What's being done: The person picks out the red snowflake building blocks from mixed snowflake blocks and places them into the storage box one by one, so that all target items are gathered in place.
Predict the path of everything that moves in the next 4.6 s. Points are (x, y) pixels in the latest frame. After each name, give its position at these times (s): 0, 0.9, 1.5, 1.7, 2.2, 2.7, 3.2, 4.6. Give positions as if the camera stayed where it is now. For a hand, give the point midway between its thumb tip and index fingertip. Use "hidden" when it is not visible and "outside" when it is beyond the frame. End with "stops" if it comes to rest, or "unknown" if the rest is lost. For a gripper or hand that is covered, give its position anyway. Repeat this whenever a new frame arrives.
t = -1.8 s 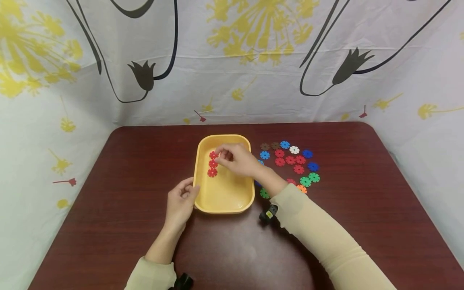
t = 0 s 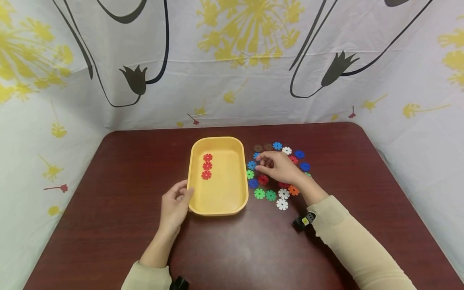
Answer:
red snowflake block: (263, 180) (264, 178) (264, 178) (265, 178) (265, 179) (266, 179) (266, 175) (253, 159)
right hand: (260, 166) (267, 181) (269, 181) (269, 180) (269, 180) (269, 180) (269, 178) (254, 162)

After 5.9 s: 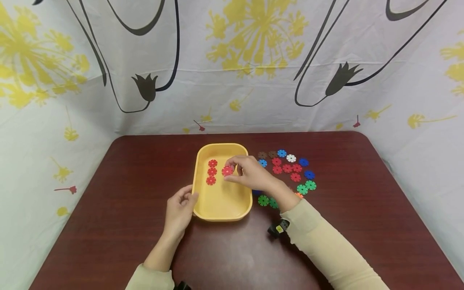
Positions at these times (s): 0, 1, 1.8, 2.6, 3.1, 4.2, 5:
red snowflake block: (228, 171) (208, 184) (211, 192) stops
right hand: (229, 175) (210, 187) (213, 196) (216, 193) (217, 183) (255, 172) (281, 180)

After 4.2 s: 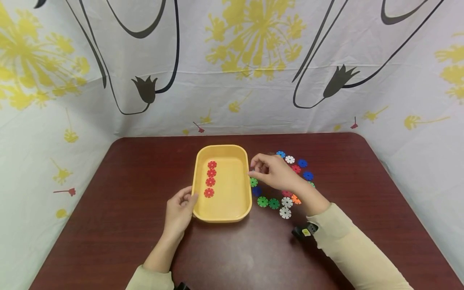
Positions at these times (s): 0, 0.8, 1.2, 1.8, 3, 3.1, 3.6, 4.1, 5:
red snowflake block: (286, 193) (286, 193) (286, 193) (280, 185) (280, 182) (280, 183) (279, 182) (276, 177) (255, 168)
right hand: (255, 172) (280, 181) (287, 191) (283, 187) (284, 185) (285, 186) (282, 183) (279, 180) (256, 170)

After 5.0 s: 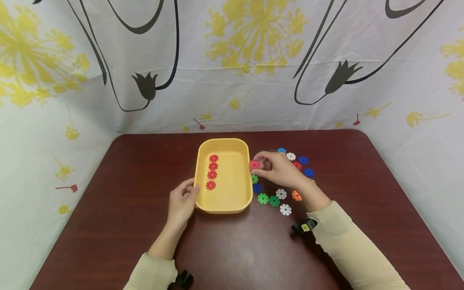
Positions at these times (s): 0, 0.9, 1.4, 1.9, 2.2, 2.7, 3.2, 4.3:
red snowflake block: (255, 165) (221, 176) (213, 183) (210, 196) stops
right hand: (256, 168) (223, 180) (215, 186) (214, 199) (214, 199) (216, 188) (237, 167) (278, 171)

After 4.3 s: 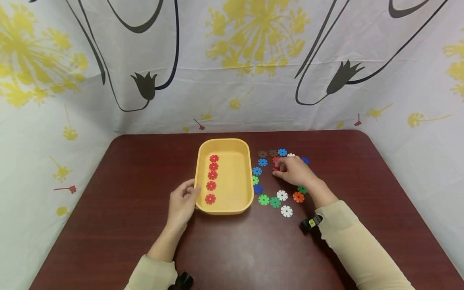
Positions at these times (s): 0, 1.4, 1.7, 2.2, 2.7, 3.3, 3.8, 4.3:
red snowflake block: (276, 168) (273, 171) (274, 172) (270, 165) (262, 154) (245, 152) (234, 153) (222, 153)
right hand: (279, 172) (278, 173) (276, 173) (271, 167) (264, 155) (247, 153) (235, 154) (224, 154)

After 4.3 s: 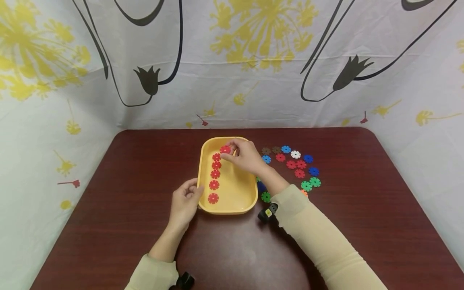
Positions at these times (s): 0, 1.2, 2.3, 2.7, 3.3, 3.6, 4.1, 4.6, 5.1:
right hand: (227, 151) (227, 154) (231, 142) (249, 137) (267, 141) (276, 144) (283, 152) (284, 160) (284, 162)

